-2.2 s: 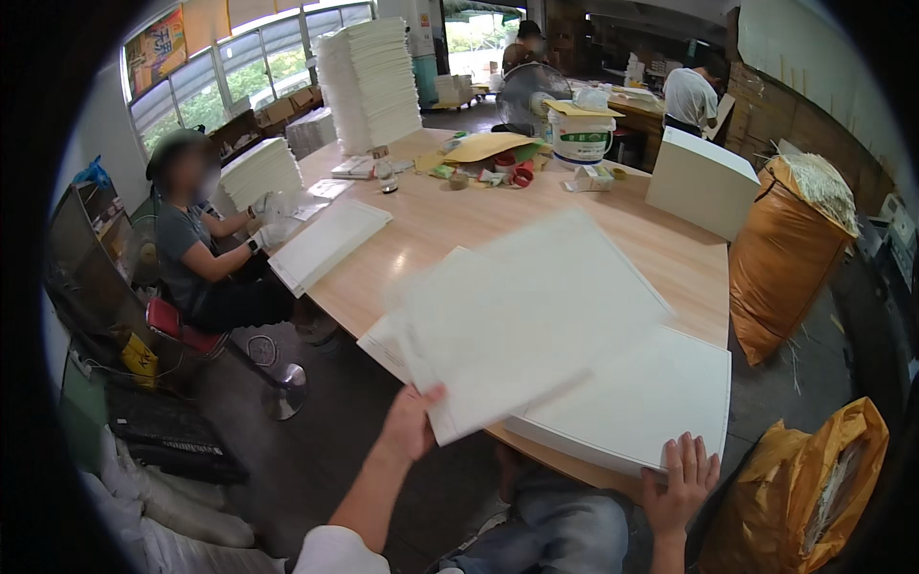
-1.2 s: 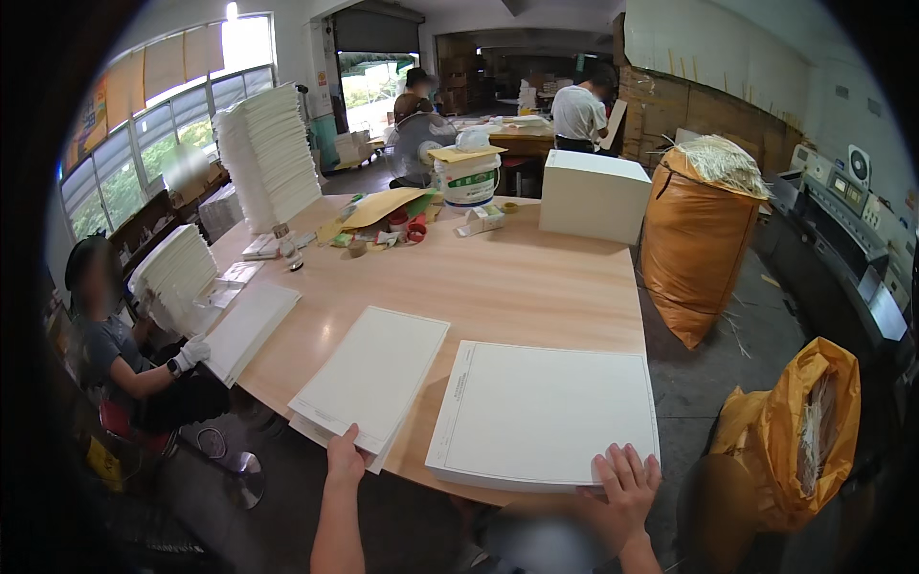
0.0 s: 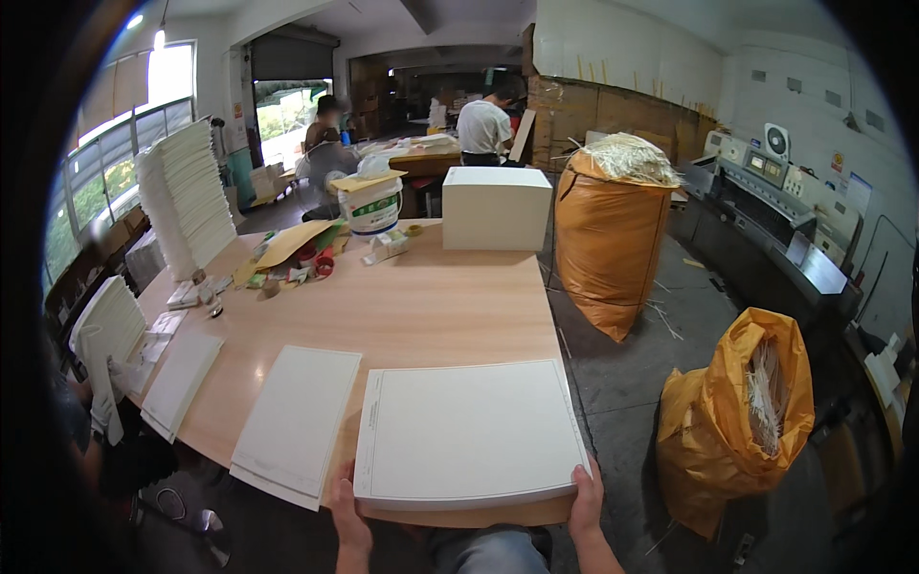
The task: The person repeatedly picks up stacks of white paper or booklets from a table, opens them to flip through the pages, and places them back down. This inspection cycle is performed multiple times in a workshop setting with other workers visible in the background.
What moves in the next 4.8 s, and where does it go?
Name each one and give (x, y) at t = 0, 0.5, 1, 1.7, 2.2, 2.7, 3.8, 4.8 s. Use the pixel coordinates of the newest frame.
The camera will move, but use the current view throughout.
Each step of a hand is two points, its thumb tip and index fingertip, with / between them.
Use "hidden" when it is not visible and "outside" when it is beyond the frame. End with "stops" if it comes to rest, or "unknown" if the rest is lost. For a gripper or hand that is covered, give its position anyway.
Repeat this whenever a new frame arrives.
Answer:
left hand: (350, 480)/(350, 465) (363, 476)/(358, 455) (364, 478)/(361, 458) (433, 470)/(439, 444) (359, 479)/(360, 462) (361, 481)/(364, 461) (515, 466)/(521, 445) (511, 465)/(517, 456)
right hand: (581, 468)/(580, 450) (578, 465)/(577, 446) (581, 465)/(578, 446) (585, 467)/(581, 446) (588, 465)/(586, 446) (587, 459)/(578, 443) (582, 458)/(577, 440) (585, 470)/(601, 481)

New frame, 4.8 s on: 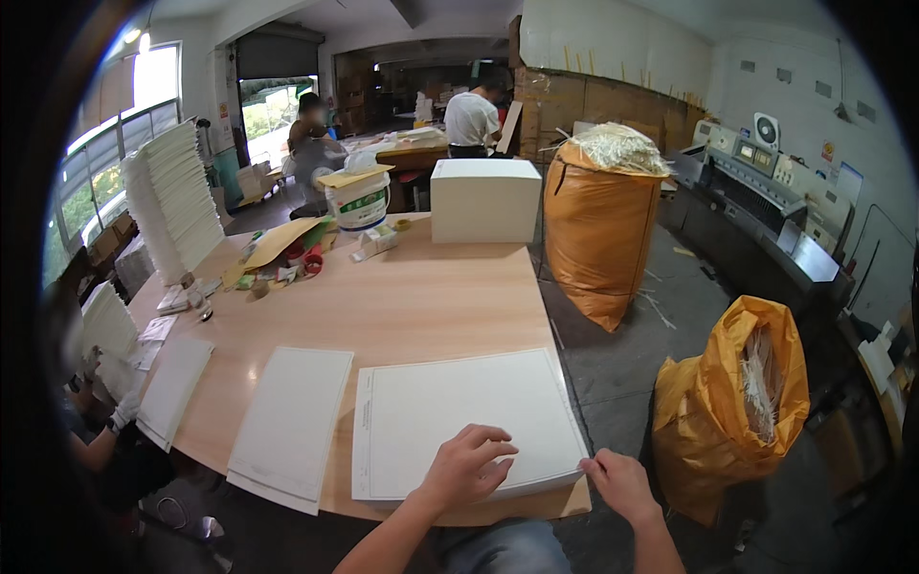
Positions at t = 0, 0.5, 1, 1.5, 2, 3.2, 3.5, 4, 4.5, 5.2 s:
thin bundle of white printed sheets: hidden hidden hidden hidden (459, 420) (471, 419) (471, 419) (474, 418) (462, 420) (472, 446)
left hand: (507, 462)/(513, 453) (508, 464)/(516, 447) (509, 464)/(515, 446) (512, 463)/(516, 451) (513, 478)/(516, 446) (505, 459)/(514, 433) (510, 476)/(520, 443) (515, 479)/(522, 444) (518, 496)/(550, 469) (416, 533)/(416, 524)
right hand: (582, 463)/(598, 474) (580, 461)/(600, 474) (585, 399)/(590, 393) (585, 462)/(601, 473) (567, 419)/(574, 444) (560, 414)/(568, 441) (566, 411)/(569, 440) (571, 411)/(573, 437) (520, 502)/(521, 477) (531, 488)/(538, 461)

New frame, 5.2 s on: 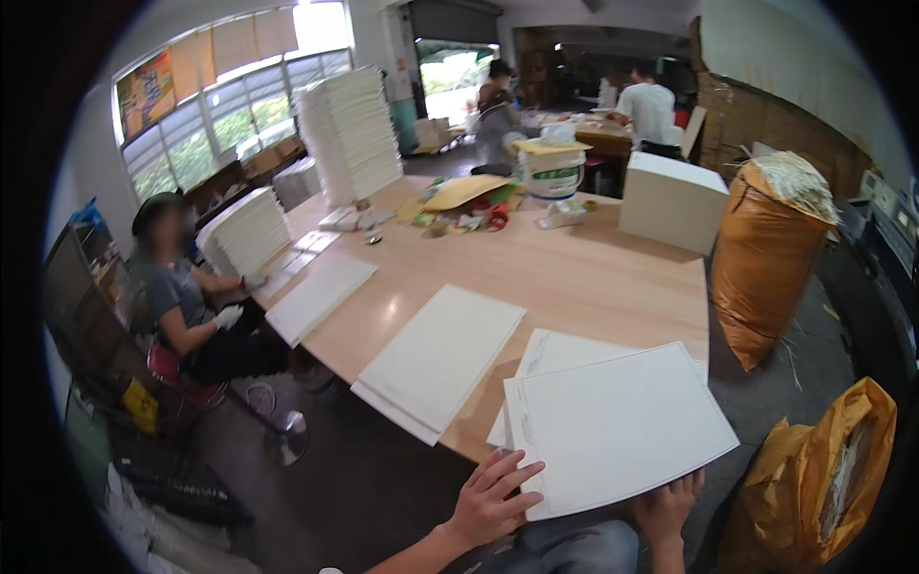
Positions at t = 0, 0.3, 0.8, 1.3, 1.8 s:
thin bundle of white printed sheets: (617, 428) (610, 433) (456, 341) (440, 358) (441, 357)
left hand: (523, 493)/(531, 484) (528, 469)/(542, 474) (403, 416)/(410, 402) (401, 409)/(411, 407) (493, 418)/(491, 418)
right hand: (640, 487)/(658, 464) (642, 484)/(663, 460) (642, 483)/(663, 456) (641, 485)/(661, 460) (700, 472)/(694, 471)

